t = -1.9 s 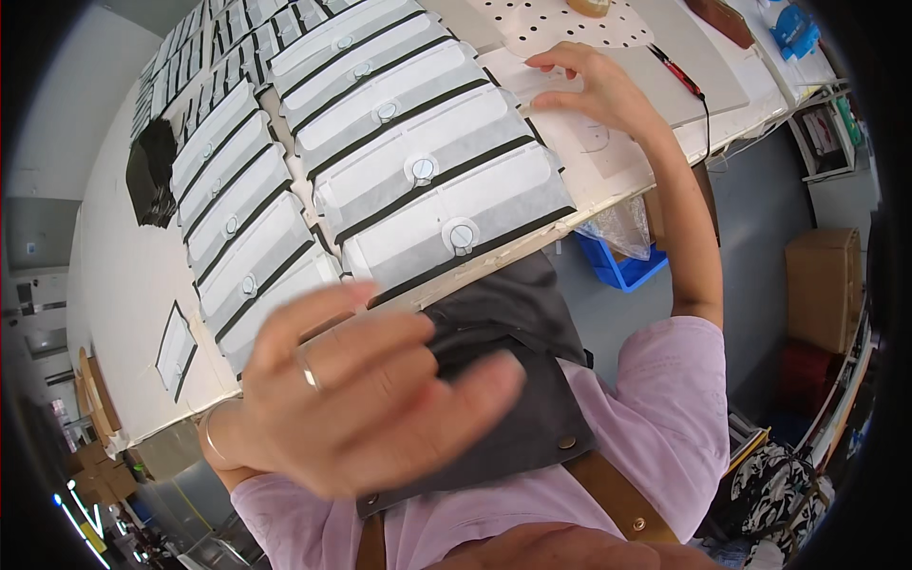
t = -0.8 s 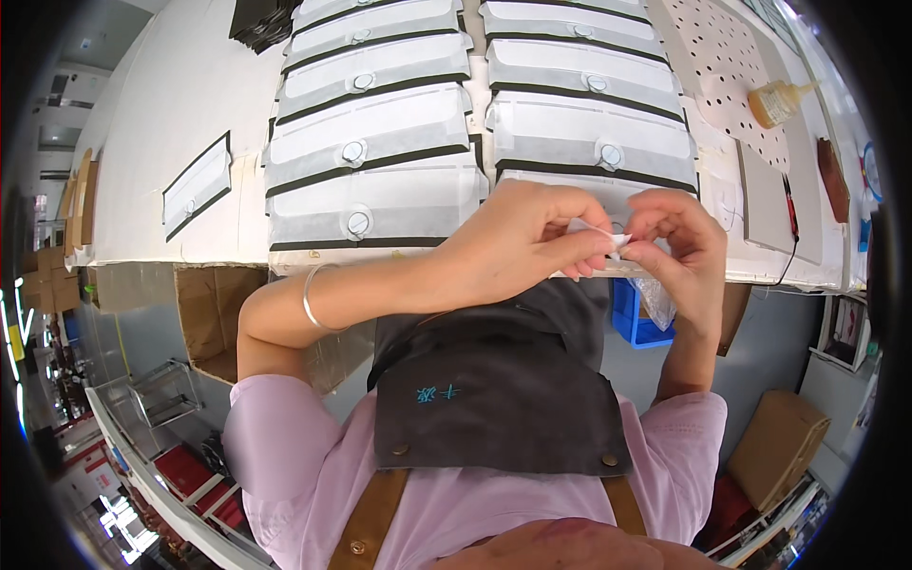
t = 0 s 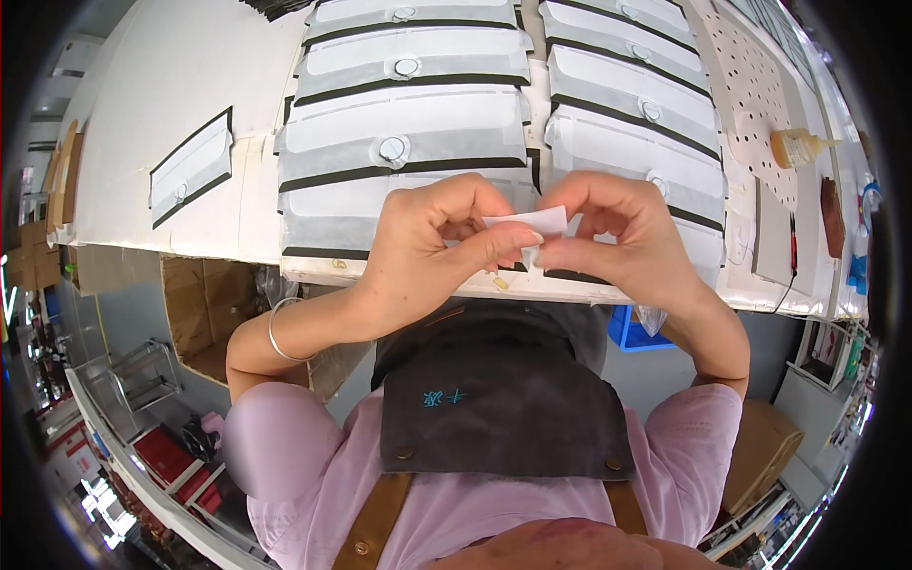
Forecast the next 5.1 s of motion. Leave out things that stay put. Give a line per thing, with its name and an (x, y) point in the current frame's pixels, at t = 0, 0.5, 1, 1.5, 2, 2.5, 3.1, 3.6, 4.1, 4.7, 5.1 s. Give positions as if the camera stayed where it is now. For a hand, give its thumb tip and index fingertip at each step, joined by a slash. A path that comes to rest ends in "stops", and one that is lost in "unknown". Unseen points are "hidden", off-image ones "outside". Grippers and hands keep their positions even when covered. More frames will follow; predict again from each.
small white tape strip: (536, 242) (528, 172) (575, 94) (554, 75) stops
small white tape strip: (524, 221) (491, 175) hidden hidden hidden hidden (544, 27) (553, 19) (552, 22) stops
left hand: (516, 232)/(512, 234) (506, 191)/(494, 193) (496, 134)/(483, 120) (521, 119)/(522, 100) (538, 132)/(529, 118) (542, 133)/(525, 123) (547, 21)/(516, 33) (565, 2)/(542, 20) (521, 26)/(515, 13) (543, 76)/(543, 33) (549, 50)/(539, 11)
right hand: (543, 243)/(546, 225) (531, 183)/(530, 175) (587, 71)/(596, 75) (562, 59)/(570, 59) (558, 61)/(564, 58) (592, 75)/(567, 61) (545, 20)/outside (571, 21)/(576, 30) (552, 20)/(568, 27) (557, 13)/(567, 12) (589, 33)/(552, 17)

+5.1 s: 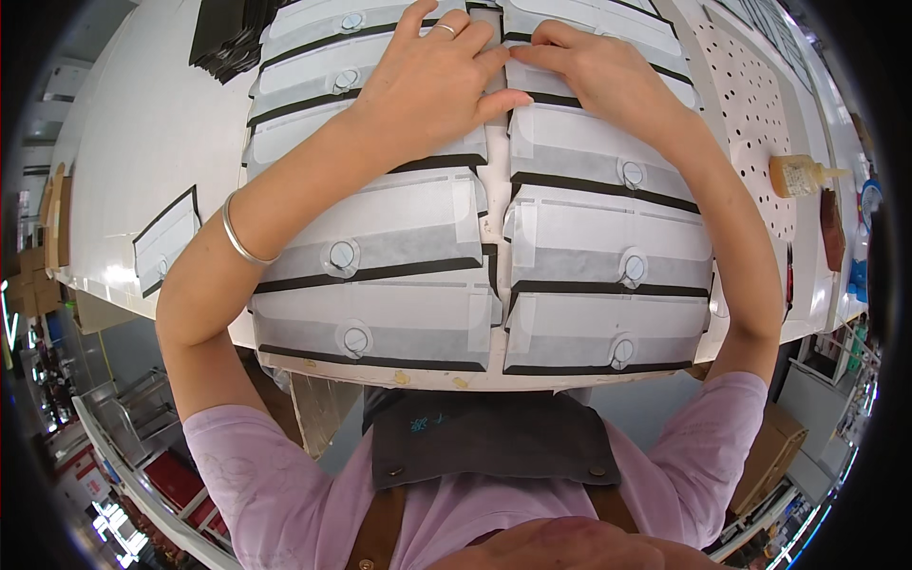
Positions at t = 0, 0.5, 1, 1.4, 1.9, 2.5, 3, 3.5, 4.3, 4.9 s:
small white tape strip: hidden hidden hidden (742, 234) (738, 235) (574, 68) (516, 5) outside (511, 9) hidden
small white tape strip: hidden hidden hidden hidden hidden (506, 64) hidden hidden (488, 1) outside
left hand: (516, 101)/(504, 52) (509, 123)/(512, 85) (487, 155)/(467, 149) (567, 220)/(558, 213) (615, 158)/(589, 135) (514, 94)/(497, 94) (456, 62)/(465, 44) (486, 50)/(493, 38) (490, 25)/(468, 16) (454, 19)/(418, 21)
right hand: (565, 70)/(522, 54) (584, 52)/(568, 38) (727, 213)/(737, 219) (738, 245)/(739, 236) (730, 241)/(734, 246) (563, 66)/(571, 77) (517, 17)/(530, 22) (513, 12)/(520, 15) outside outside

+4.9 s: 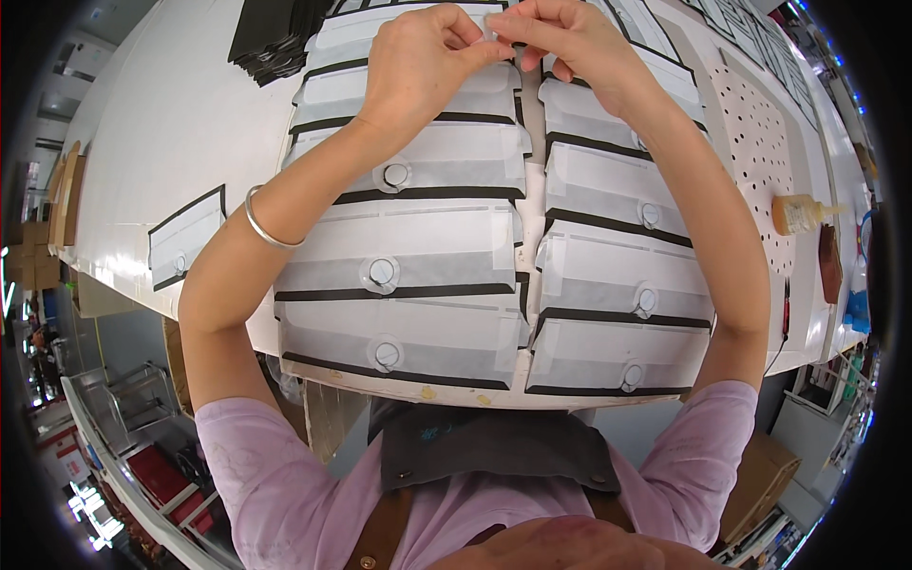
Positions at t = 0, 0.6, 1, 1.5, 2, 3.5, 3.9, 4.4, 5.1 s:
small white tape strip: (494, 31) (477, 39) (508, 88) (504, 86) (510, 85) hidden hidden hidden hidden
left hand: (501, 55)/(466, 53) (479, 58)/(452, 45) (464, 120)/(468, 86) (494, 166)/(498, 110) (507, 184)/(501, 112) (522, 228)/(525, 224) (515, 226)/(522, 225) stops
right hand: (492, 27)/(501, 36) (483, 32)/(496, 45) (509, 96)/(521, 94) (506, 90)/(512, 85) (507, 58)/(514, 46) (583, 291)/(562, 249) (579, 290)/(562, 252) (574, 288)/(561, 251) (572, 287)/(560, 259)

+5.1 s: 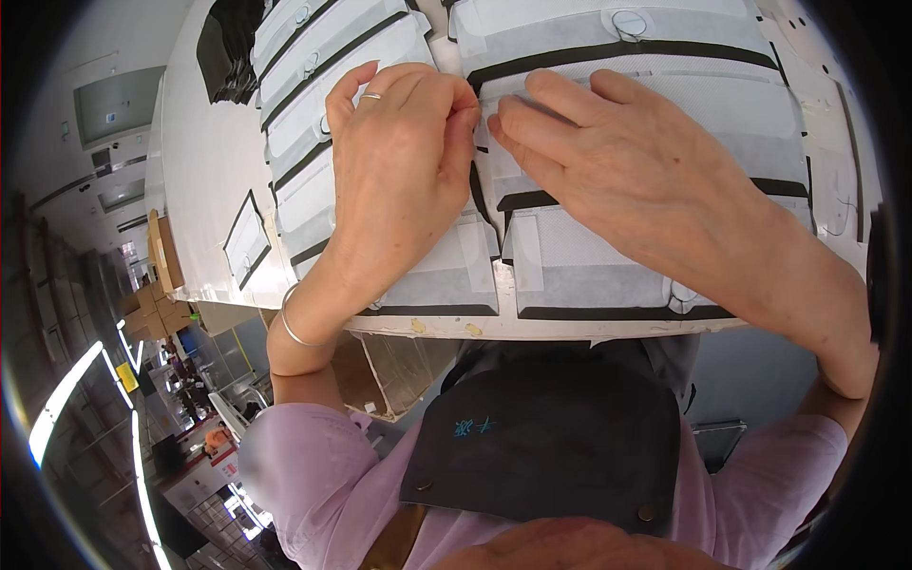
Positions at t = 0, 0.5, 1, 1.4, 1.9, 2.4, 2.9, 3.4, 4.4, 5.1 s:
left hand: (455, 116)/(462, 113) (453, 113)/(455, 107) (444, 115)/(448, 105) (466, 106)/(475, 92) (480, 107)/(478, 94) (486, 111)/(482, 97) (477, 108)/(476, 93) (471, 105)/(480, 104) (468, 105)/(479, 100) (483, 111)/(482, 100)
right hand: (580, 165)/(544, 132) (583, 165)/(537, 127) (587, 156)/(527, 121) (582, 153)/(523, 112) (592, 151)/(522, 107) (592, 156)/(520, 109) (592, 158)/(523, 111) stops

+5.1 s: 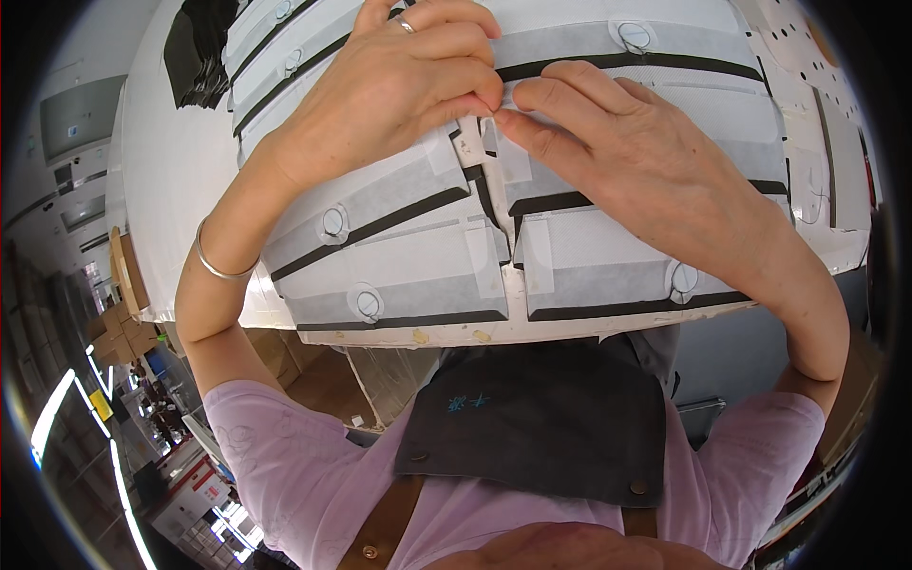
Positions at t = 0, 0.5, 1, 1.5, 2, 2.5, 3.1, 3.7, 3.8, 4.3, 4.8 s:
left hand: (482, 114)/(481, 103) (474, 118)/(470, 102) (477, 122)/(479, 104) (472, 115)/(457, 104) (473, 114)/(476, 105) (478, 115)/(478, 103) (471, 118)/(472, 104) (465, 111)/(476, 108) (467, 111)/(474, 105) (391, 90)/(379, 82) (394, 157)/(471, 122)
right hand: (583, 164)/(528, 117) (580, 163)/(528, 120) (581, 163)/(526, 117) (580, 167)/(525, 120) (582, 161)/(527, 117) (579, 160)/(526, 116) (585, 162)/(525, 120) (582, 157)/(524, 117) (581, 157)/(523, 117) (614, 146)/(520, 124) (629, 173)/(551, 148)

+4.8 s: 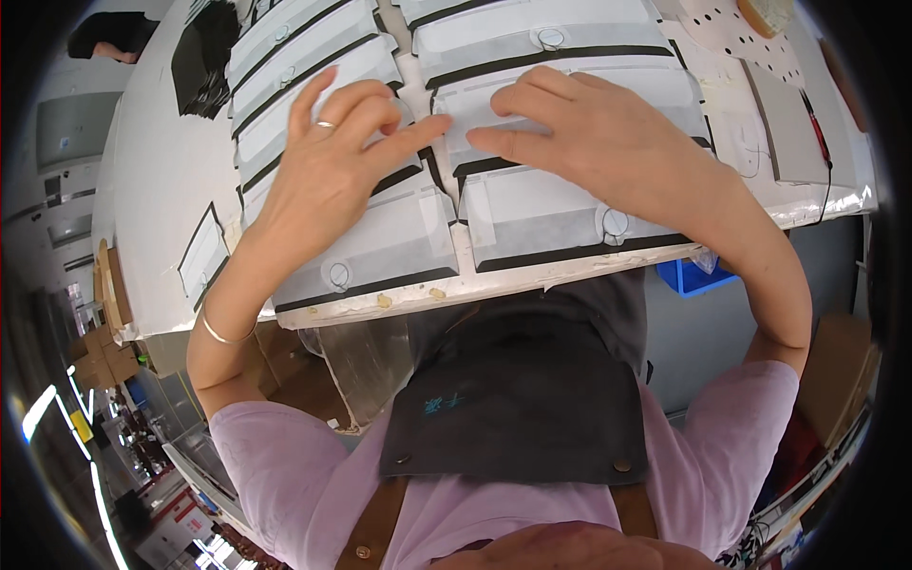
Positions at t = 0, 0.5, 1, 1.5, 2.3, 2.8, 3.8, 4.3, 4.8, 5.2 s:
left hand: (365, 151)/(425, 119) (260, 115)/(252, 45) unknown
right hand: (558, 149)/(487, 131) (597, 170)/(538, 156) (340, 370)/(332, 223) (389, 389)/(374, 306) (375, 301)/(385, 302) (379, 298)/(370, 304) (367, 304)/(351, 304) (357, 315)/(321, 303) (371, 319)/(339, 296) (432, 321)/(402, 291)

